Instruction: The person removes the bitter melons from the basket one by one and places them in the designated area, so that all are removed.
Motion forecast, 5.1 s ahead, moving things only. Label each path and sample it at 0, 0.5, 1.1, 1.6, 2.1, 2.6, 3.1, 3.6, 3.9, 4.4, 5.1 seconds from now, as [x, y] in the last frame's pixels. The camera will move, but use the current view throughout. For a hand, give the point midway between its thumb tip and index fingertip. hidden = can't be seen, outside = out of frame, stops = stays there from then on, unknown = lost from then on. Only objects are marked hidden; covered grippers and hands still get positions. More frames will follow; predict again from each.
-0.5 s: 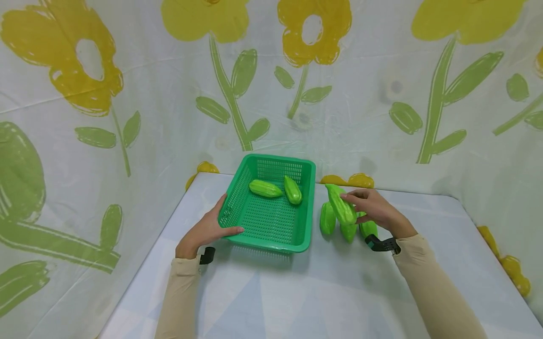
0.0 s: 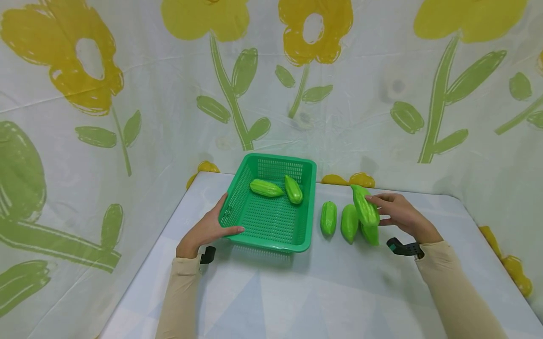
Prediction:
green bitter melon: [365, 207] [382, 211] [390, 219] [391, 226] [390, 231] stops
right hand: [367, 199] [386, 204] [396, 214] [398, 220] [397, 224] [397, 225] [396, 226] [396, 225] [397, 224] [403, 217] [394, 200]

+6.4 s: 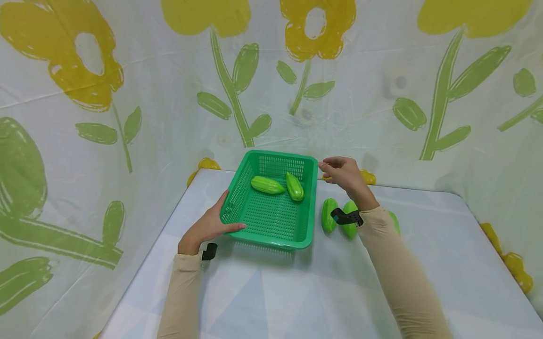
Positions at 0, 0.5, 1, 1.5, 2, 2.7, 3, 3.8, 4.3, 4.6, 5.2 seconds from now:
right hand: [320, 163] [300, 168] [289, 174] [285, 183] [286, 187] [290, 187] [290, 190] [289, 189] [288, 182] stops

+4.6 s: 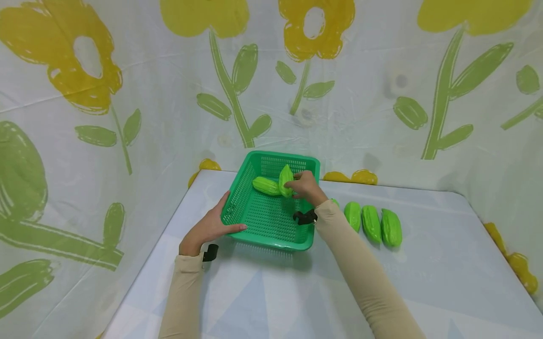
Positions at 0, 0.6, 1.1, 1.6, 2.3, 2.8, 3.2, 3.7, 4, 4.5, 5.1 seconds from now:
green bitter melon: [286, 181] [288, 179] [294, 180] [301, 183] [314, 188] [327, 196] [341, 204] [357, 216] [367, 224] [381, 240] [388, 254]
right hand: [287, 180] [290, 179] [297, 181] [304, 184] [317, 189] [332, 197] [345, 205] [363, 217] [373, 227] [388, 243] [395, 257]

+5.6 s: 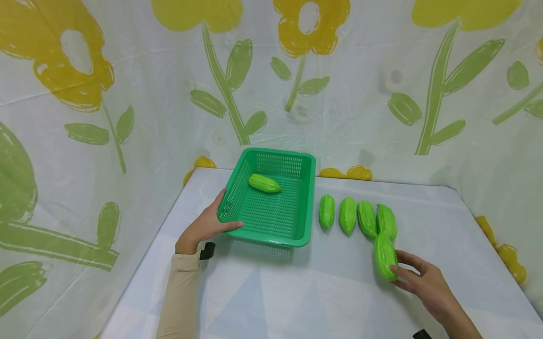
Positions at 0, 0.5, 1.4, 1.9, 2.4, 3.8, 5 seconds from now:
green bitter melon: [385, 257] [377, 262] stops
right hand: [392, 259] [384, 264] [378, 265] [378, 265] [381, 264] [381, 209] [318, 173]

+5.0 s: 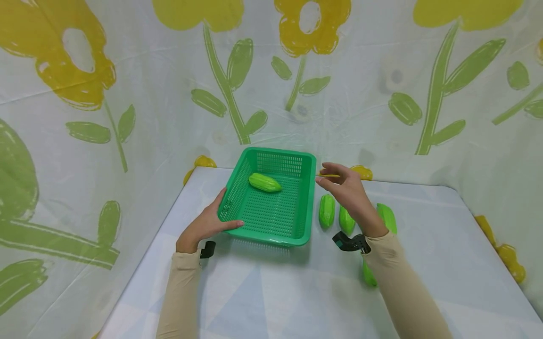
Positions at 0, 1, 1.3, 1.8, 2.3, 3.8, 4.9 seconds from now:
right hand: [318, 172] [286, 169] [284, 171] [281, 175] [277, 177] [268, 182] [266, 183]

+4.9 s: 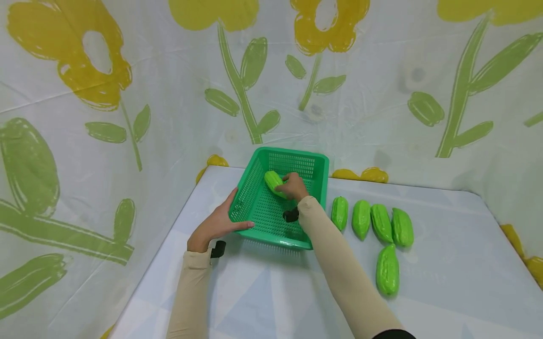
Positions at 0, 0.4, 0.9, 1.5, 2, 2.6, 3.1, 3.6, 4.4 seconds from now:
green bitter melon: [276, 184] [274, 182] [271, 180] [276, 177] [280, 177] [289, 175] [301, 176] [314, 178] [336, 188]
right hand: [277, 184] [275, 181] [273, 179] [278, 177] [282, 176] [292, 174] [304, 176] [318, 180] [340, 189]

